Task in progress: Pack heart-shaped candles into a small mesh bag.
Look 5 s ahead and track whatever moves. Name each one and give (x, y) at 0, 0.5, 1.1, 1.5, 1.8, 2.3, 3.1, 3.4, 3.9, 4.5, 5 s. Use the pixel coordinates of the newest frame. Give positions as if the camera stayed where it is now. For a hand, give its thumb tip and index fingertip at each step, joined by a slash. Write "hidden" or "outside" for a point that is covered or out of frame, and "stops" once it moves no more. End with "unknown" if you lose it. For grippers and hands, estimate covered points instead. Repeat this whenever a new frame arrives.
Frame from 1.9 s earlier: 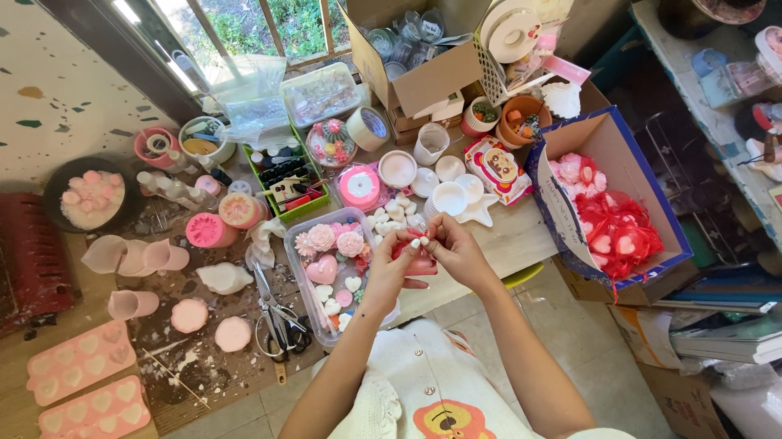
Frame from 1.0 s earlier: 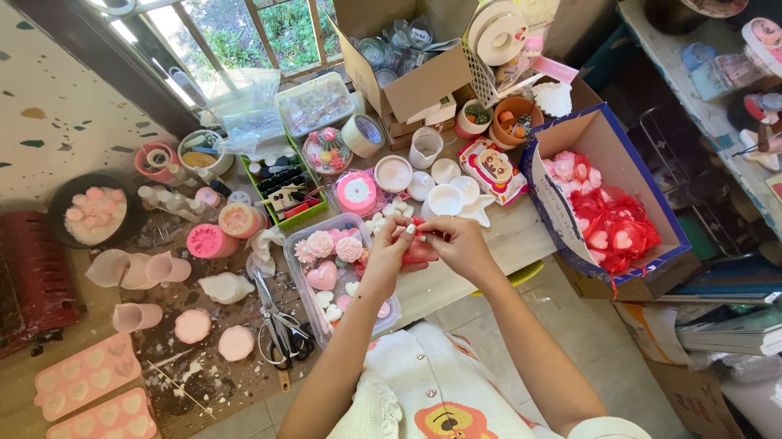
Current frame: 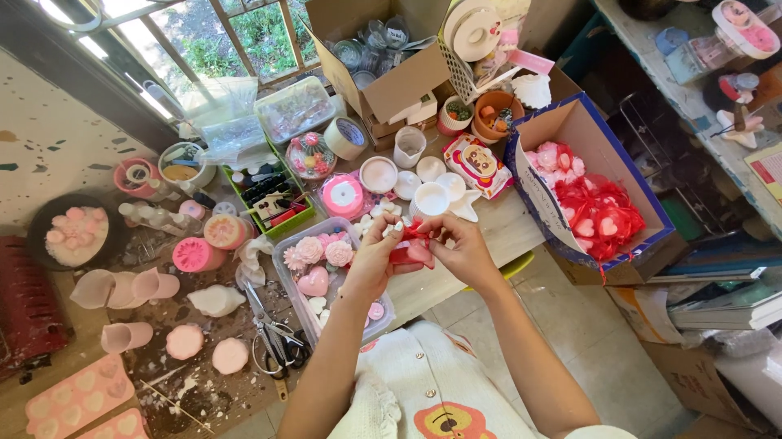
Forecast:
red mesh bag with heart candle: (412, 249) (409, 244) (408, 234) (419, 242) (442, 252) (626, 193) hidden hidden hidden hidden hidden
red mesh drawstring bag: hidden hidden hidden hidden hidden hidden hidden hidden hidden (388, 251) (255, 270)
clear packet of red mesh bags: hidden hidden (399, 249) (399, 249) (399, 249) (399, 249) (392, 253) (392, 256) (393, 253) (385, 257) (385, 257)
left hand: (398, 225)/(401, 224) (388, 221)/(392, 217) (378, 217)/(385, 218) (376, 214)/(382, 216) (417, 211)/(423, 215) (363, 218)/(362, 212) (319, 275)/(316, 272) (320, 276)/(318, 270) (291, 288)/(289, 283) (396, 266)/(396, 262) (258, 270)/(264, 266)
right hand: (430, 242)/(424, 231) (434, 232)/(433, 225) (450, 236)/(447, 235) (468, 240)/(468, 241) (468, 249)/(481, 225) (627, 192)/(645, 184) (419, 236)/(407, 234) (406, 252)/(397, 241) (413, 244)/(416, 242) (405, 245)/(402, 229) (357, 299)/(345, 286)

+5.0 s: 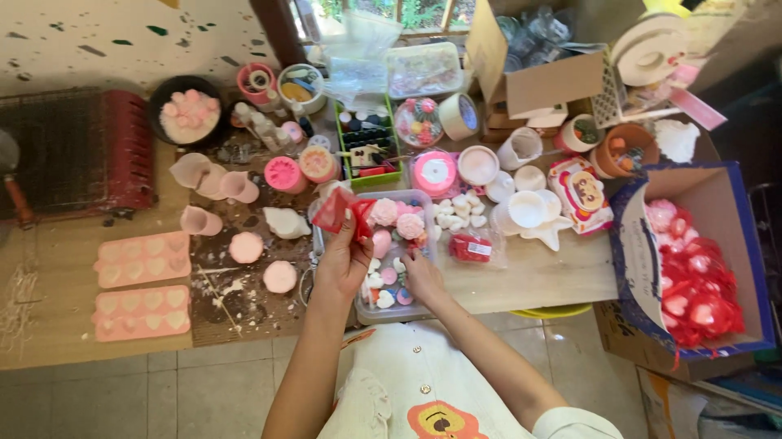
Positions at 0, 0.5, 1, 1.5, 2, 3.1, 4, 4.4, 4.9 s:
red mesh drawstring bag: (342, 213) (350, 222) (412, 221) (455, 221) (509, 258) (491, 244) (482, 255) (476, 257) (478, 264)
white heart-shaped candle: (400, 265) (402, 262) (460, 226) (477, 222) (509, 259) (481, 252) hidden hidden (473, 264)
left hand: (346, 215)/(351, 213) (363, 227)/(359, 212) (430, 228)/(427, 212) (477, 231)/(472, 210) (491, 249)/(503, 229) (459, 210)/(463, 215) (478, 231)/(472, 226) (474, 233)/(472, 224) (471, 247)/(475, 238)
right hand: (410, 277)/(404, 259) (401, 266)/(404, 252) (466, 239)/(483, 228) (497, 234)/(499, 226) (526, 235)/(527, 234) (553, 237)/(543, 234) (490, 230)/(491, 219) (479, 230)/(482, 222) (492, 235)/(489, 229)

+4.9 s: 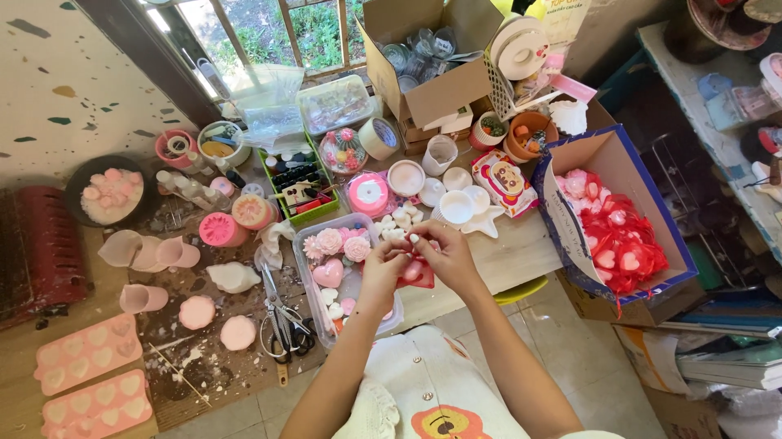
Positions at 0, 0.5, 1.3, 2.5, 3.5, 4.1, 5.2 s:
red mesh drawstring bag: (415, 270) (412, 270) (414, 263) (405, 266) (424, 264) (429, 262) (430, 251)
white heart-shaped candle: (413, 271) (408, 268) (411, 263) hidden hidden (425, 263) (425, 251)
left hand: (406, 256)/(408, 246) (401, 250)/(410, 249) (404, 246)/(411, 238) (396, 242)/(399, 237) (418, 250)/(415, 236) (421, 235)/(428, 228) (405, 224)/(410, 227)
right hand: (417, 239)/(413, 234) (415, 249)/(411, 241) (431, 236)/(427, 228) (415, 248)/(413, 233) (425, 239)/(430, 242) (439, 247)/(431, 240) (471, 242)/(470, 242)

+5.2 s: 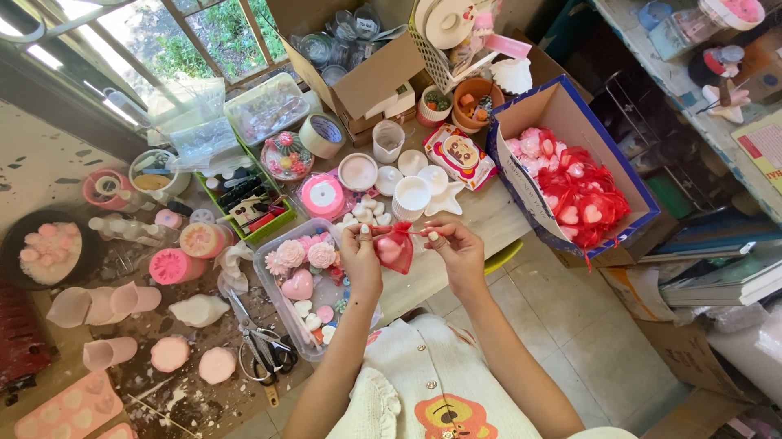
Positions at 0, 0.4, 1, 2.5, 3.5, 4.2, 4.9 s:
red mesh drawstring bag: (393, 249) (426, 252) (589, 177) hidden hidden hidden hidden
red mesh drawstring bag: hidden hidden hidden hidden (264, 277) (268, 273) (361, 246)
white heart-shaped candle: (389, 250) (420, 256) hidden hidden hidden hidden hidden
white heart-shaped candle: (324, 340) (324, 340) (324, 340) (324, 340) (324, 340) (329, 292) (386, 244)
clear packet of red mesh bags: hidden hidden (400, 243) (377, 234) (373, 240) (373, 240) hidden
left hand: (365, 225)/(370, 227) (386, 225)/(390, 229) (349, 238)/(343, 225) (345, 276)/(344, 269) (269, 277)/(275, 271) (275, 271)/(275, 266) (370, 243)/(368, 231)
right hand: (431, 233)/(431, 234) (462, 239)/(463, 239) (576, 177)/(593, 164) (403, 229)/(406, 227) (351, 325)/(347, 317) (345, 293)/(340, 282) (392, 247)/(400, 230)

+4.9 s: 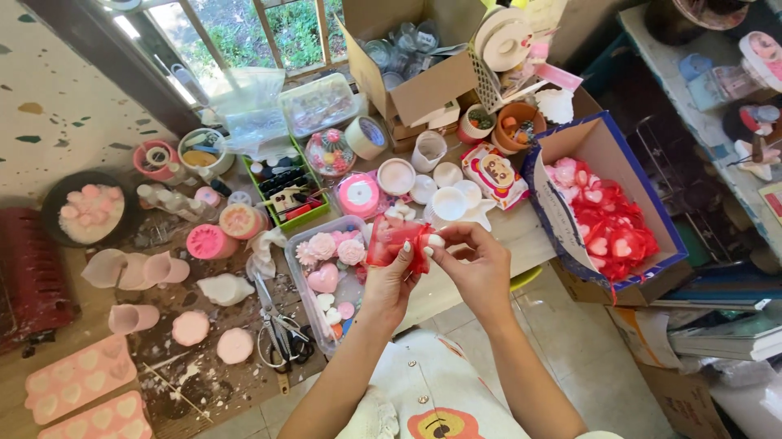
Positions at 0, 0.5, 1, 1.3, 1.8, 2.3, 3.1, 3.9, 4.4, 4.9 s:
red mesh drawstring bag: (397, 245) (412, 246) (414, 237) (431, 238) (451, 241) (456, 247) (448, 243) (447, 236) (438, 225) (442, 255)
white heart-shaped candle: (435, 243) (429, 240) (429, 234) (441, 237) (449, 251) (463, 258) (450, 255) (448, 244) hidden hidden
left hand: (408, 243)/(405, 232) (427, 248)/(426, 234) (439, 244)/(430, 223) (390, 235)/(409, 211) (440, 228)/(437, 222) (426, 217)/(430, 211) (403, 214)/(411, 218) (406, 213)/(411, 213) (391, 206)/(400, 208) (415, 218)/(421, 214)
right hand: (432, 249)/(442, 233) (438, 239)/(436, 225) (443, 236)/(444, 228) (465, 225)/(464, 217) (490, 219)/(487, 207) (482, 222)/(484, 217) (501, 220)/(493, 221) (494, 218)/(490, 220) (491, 218)/(493, 221) (455, 300)/(449, 288)

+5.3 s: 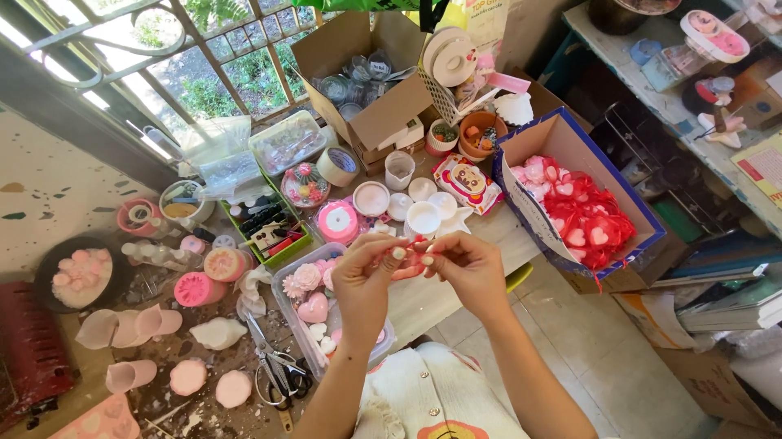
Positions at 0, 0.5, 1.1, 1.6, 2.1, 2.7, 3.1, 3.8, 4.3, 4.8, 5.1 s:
red mesh drawstring bag: (412, 259) (414, 265) (416, 270) (421, 280) (422, 276) (425, 274) (423, 274) (421, 261) (417, 266) (412, 264) (409, 266)
white heart-shaped candle: hidden hidden (418, 288) (420, 286) (422, 284) (421, 280) (421, 279) (419, 269) (415, 270) (408, 270) (405, 272)
left hand: (400, 251)/(404, 242) (430, 257)/(431, 244) (427, 264)/(425, 249) (421, 267)/(427, 251) (429, 257)/(429, 240) (422, 256)/(427, 249) (421, 253)/(428, 252) (414, 245)/(420, 245) (411, 245)/(419, 246) (396, 240)/(400, 238) (382, 235)/(389, 236)
right hand: (428, 256)/(431, 252) (417, 269)/(412, 255) (437, 235)/(433, 229) (418, 270)/(412, 260) (441, 250)/(436, 245) (440, 238)/(445, 232) (436, 259)/(430, 243) (431, 253)/(439, 232) (431, 268)/(425, 255) (438, 263)/(435, 250) (450, 268)/(443, 262)

